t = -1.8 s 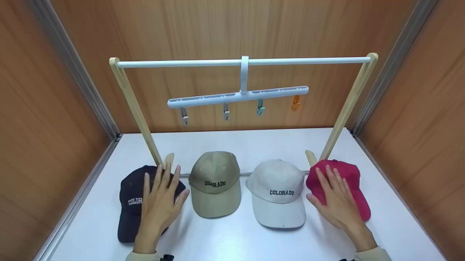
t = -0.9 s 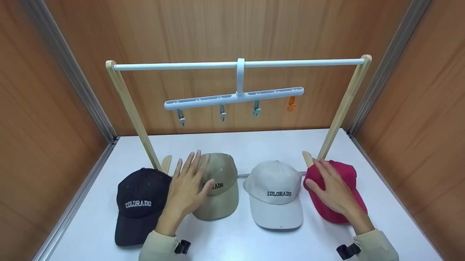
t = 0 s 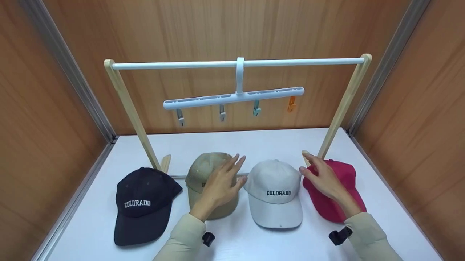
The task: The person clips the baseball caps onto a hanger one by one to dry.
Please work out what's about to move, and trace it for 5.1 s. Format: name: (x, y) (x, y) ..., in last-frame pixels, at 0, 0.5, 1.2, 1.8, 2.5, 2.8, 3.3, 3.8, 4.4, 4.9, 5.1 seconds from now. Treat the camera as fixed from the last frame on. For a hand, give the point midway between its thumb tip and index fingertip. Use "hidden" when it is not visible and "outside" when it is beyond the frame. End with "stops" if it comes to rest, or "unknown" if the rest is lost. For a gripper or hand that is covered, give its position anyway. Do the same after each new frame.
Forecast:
white baseball cap: (275, 194) (275, 194) (275, 194) (276, 196) (278, 203) (278, 203) (281, 201) (283, 191) (285, 181) (285, 173) (285, 170)
left hand: (242, 167) (251, 166) (254, 165) (258, 165) (263, 169) (264, 169) (268, 167) (270, 160) (272, 153) (272, 146) (272, 143)
right hand: (298, 161) (294, 161) (288, 164) (284, 167) (285, 169) (285, 169) (290, 168) (293, 164) (297, 157) (299, 150) (299, 147)

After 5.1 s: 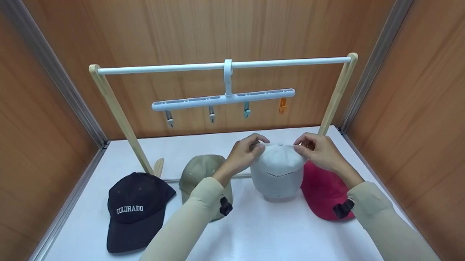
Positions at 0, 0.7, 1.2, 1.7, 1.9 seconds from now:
white baseball cap: (278, 170) (280, 163) (280, 159) (279, 155) (275, 154)
left hand: (263, 144) (265, 137) (265, 133) (262, 128) (262, 126)
right hand: (291, 147) (294, 138) (293, 132) (288, 125) (286, 122)

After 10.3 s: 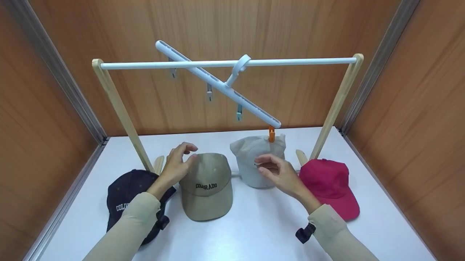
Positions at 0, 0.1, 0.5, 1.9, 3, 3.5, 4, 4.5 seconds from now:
khaki baseball cap: (206, 186) (206, 186) (206, 186) (206, 188) (214, 188) (219, 189) (221, 187) (224, 183)
left hand: (193, 152) (193, 153) (191, 156) (193, 158) (206, 158) (211, 157) (212, 157) (215, 152)
right hand: (254, 165) (251, 167) (245, 169) (237, 170) (227, 158) (227, 159) (229, 159) (231, 154)

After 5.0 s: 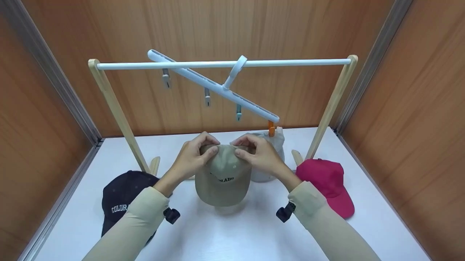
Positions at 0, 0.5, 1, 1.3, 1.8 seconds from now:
left hand: (215, 146) (216, 139) (217, 136) stops
right hand: (230, 148) (234, 140) (238, 124) (235, 116) (234, 110)

